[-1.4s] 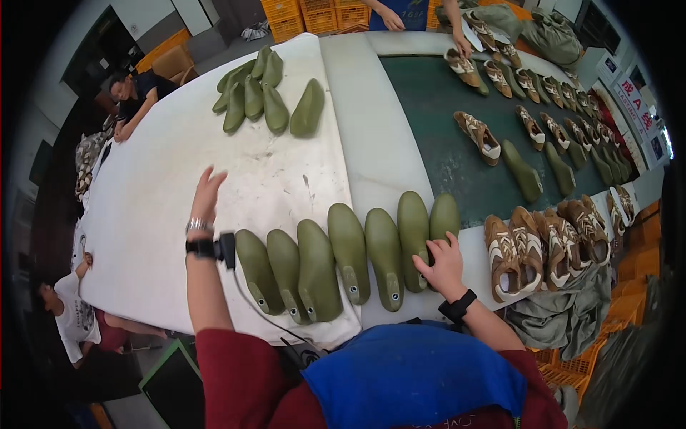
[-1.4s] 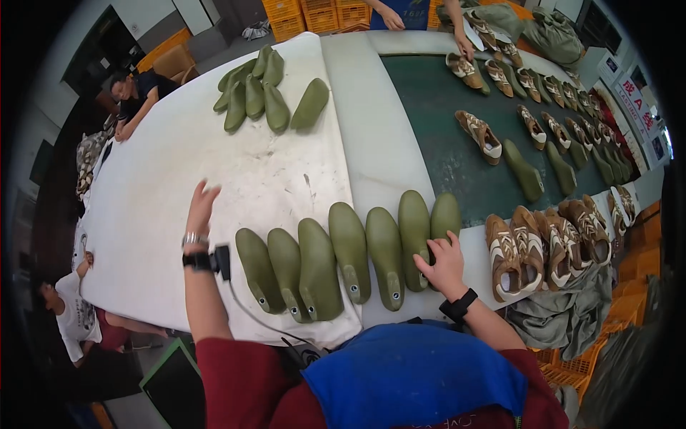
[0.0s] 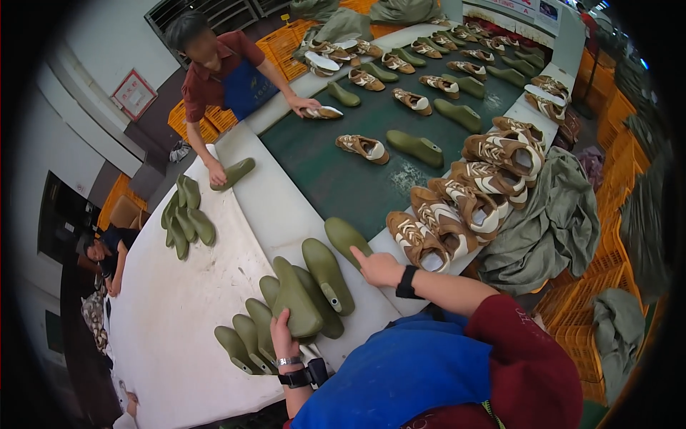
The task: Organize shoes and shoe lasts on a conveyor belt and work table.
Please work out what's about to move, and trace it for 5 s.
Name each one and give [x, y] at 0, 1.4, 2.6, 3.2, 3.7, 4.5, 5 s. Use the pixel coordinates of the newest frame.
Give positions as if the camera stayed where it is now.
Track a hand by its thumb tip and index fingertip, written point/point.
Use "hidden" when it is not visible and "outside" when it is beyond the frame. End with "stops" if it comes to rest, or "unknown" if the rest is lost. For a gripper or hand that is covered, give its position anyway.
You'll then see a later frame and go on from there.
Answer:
green shoe last: [346, 240] [382, 164] stops
green shoe last: [296, 298] [330, 284] stops
brown and white sneaker: [418, 242] [418, 242] [315, 205] [325, 198] [351, 166] [303, 165] [330, 168]
left hand: [287, 310]/[289, 302] [337, 310]/[319, 296] [336, 311]/[318, 300] stops
right hand: [367, 271]/[356, 247] [355, 297]/[349, 269] [325, 221]/[331, 210] [359, 201]/[353, 197] [381, 181]/[378, 178] [334, 159]/[328, 170] [348, 184]/[340, 175]

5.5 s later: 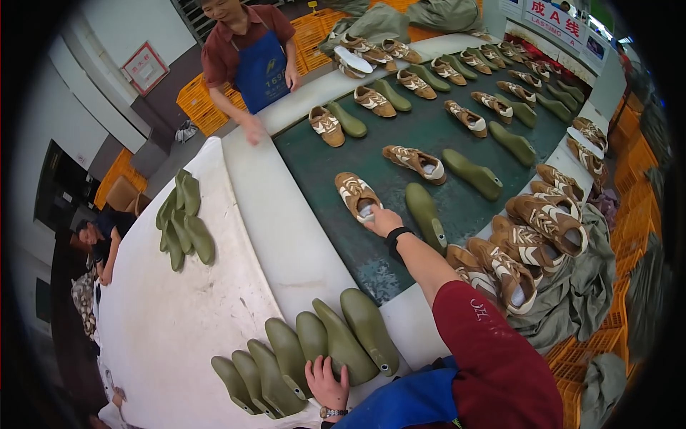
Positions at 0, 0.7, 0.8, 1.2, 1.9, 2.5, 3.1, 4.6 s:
green shoe last: [426, 216] [426, 216] [426, 216] [426, 216] [416, 205] [440, 205] stops
green shoe last: [370, 329] [370, 329] [370, 329] [370, 329] [370, 329] [368, 325] [356, 300] [386, 240]
brown and white sneaker: [359, 198] [334, 189] [346, 204] [367, 186] [384, 183] stops
brown and white sneaker: [472, 270] [472, 270] [472, 270] [472, 270] [472, 270] [472, 270] [472, 270] [468, 300]
right hand: [367, 224]/[372, 210] [383, 197]/[367, 213] [365, 208]/[368, 212] [377, 207]/[383, 197] [432, 214]/[431, 212] [370, 318]/[367, 304] [377, 304]/[371, 280] [468, 335]/[466, 326]

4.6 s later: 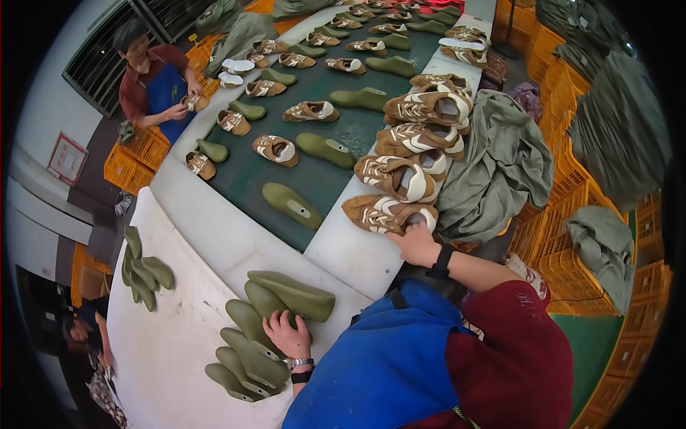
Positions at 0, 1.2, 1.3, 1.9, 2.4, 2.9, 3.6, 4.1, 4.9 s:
brown and white sneaker: [388, 214] [333, 290] [332, 291] [261, 255] [244, 189] stops
left hand: [297, 319]/[286, 313] [273, 293]/[273, 285] [271, 293]/[272, 287] [265, 309]/[250, 305] [295, 324]/[279, 318] [291, 319]/[277, 313] [286, 318]/[273, 312] [283, 317]/[265, 318] [284, 321]/[266, 323]
right hand: [401, 243]/[395, 235] [363, 260]/[351, 264] [361, 260]/[349, 265] [280, 231]/[282, 235] [263, 206]/[252, 200] [329, 398]/[329, 421] [536, 419]/outside [589, 311]/[606, 345] [571, 306]/[545, 354]

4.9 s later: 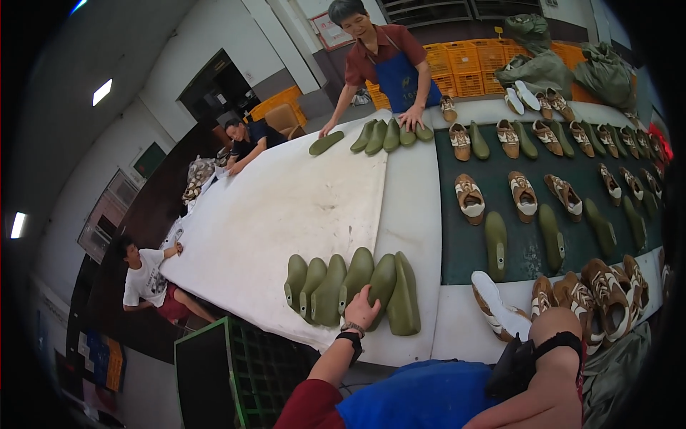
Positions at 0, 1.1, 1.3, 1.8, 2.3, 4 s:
brown and white sneaker: [498, 307] [498, 307] [498, 307] [481, 319] [369, 306] [434, 317]
left hand: [378, 300]/[368, 285] [378, 299]/[368, 285] [381, 299]/[372, 284] [388, 297]/[379, 282] [354, 300]/[340, 286] [395, 271]/[401, 273]

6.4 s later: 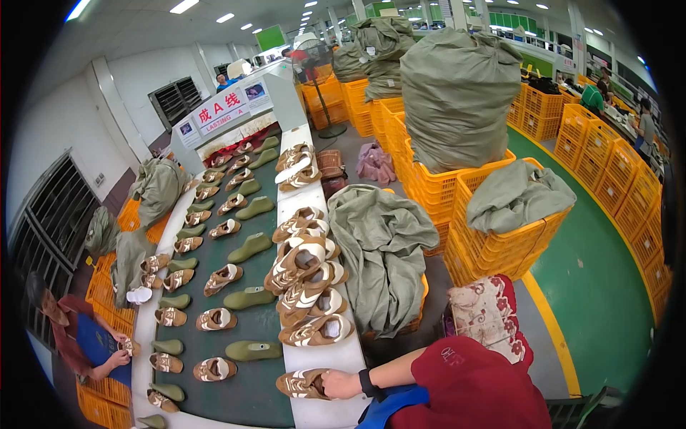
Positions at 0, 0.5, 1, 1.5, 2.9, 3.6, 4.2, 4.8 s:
green shoe last: hidden outside outside outside [249, 395] [245, 383] stops
brown and white sneaker: [311, 384] [310, 380] [306, 388] [303, 394] [303, 394] [270, 414] [213, 404] [211, 399]
right hand: [335, 394]/[337, 391] [347, 386]/[342, 383] [346, 389]/[341, 387] outside [264, 388]/[256, 384] [293, 418]/[282, 415] [231, 410]/[219, 407] outside

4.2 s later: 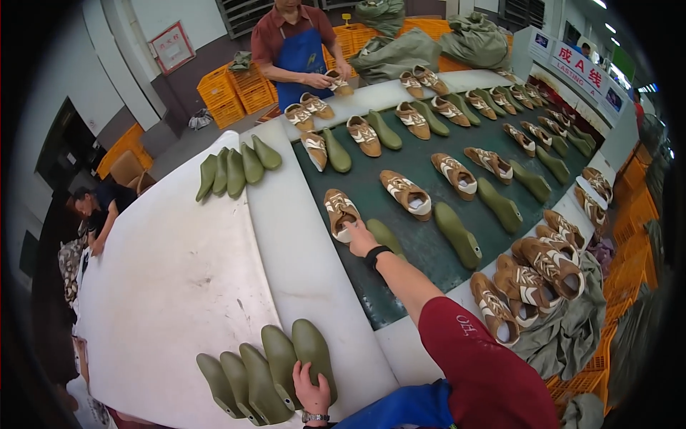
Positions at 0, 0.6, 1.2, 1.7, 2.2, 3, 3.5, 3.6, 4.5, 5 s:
green shoe last: [313, 356] [326, 351] [346, 355] [352, 336] [382, 338] stops
green shoe last: [264, 384] [264, 384] [264, 384] [302, 372] [336, 377] stops
green shoe last: [239, 386] [239, 386] [239, 386] [275, 367] [310, 381] stops
green shoe last: [218, 384] [218, 384] [218, 381] [250, 362] [276, 379] [293, 390] stops
brown and white sneaker: [494, 308] [494, 308] [494, 308] [494, 308] [496, 314] [501, 374] [549, 373] stops
brown and white sneaker: [517, 298] [517, 298] [517, 298] [517, 298] [514, 297] [491, 348] [523, 361] stops
brown and white sneaker: [527, 283] [527, 283] [527, 283] [527, 283] [527, 283] [490, 315] [492, 324] [481, 334] [467, 337] [468, 343]
brown and white sneaker: hidden hidden hidden hidden hidden [525, 283] [512, 288] [503, 300] [547, 304] [547, 304]
brown and white sneaker: [550, 267] [550, 267] [550, 267] [550, 267] [550, 267] [550, 267] [550, 267] [550, 267] [547, 257] [501, 317]
left hand: [319, 376]/[308, 366] [314, 370]/[332, 358] [232, 386]/[210, 378] [263, 382]/[245, 363] [275, 391]/[256, 378] [453, 350]/[464, 325] [461, 333]/[474, 312] [452, 332]/[467, 314] [424, 355]/[429, 334] [430, 367]/[434, 347]
right hand: [351, 241]/[346, 227] [337, 375]/[323, 357] [354, 358]/[346, 342] [344, 351]/[341, 333] [504, 314]/[510, 304] [457, 359]/[454, 351] [509, 310]/[507, 291] [502, 324]/[498, 305] [553, 292]/[565, 271] [529, 322]/[532, 295]

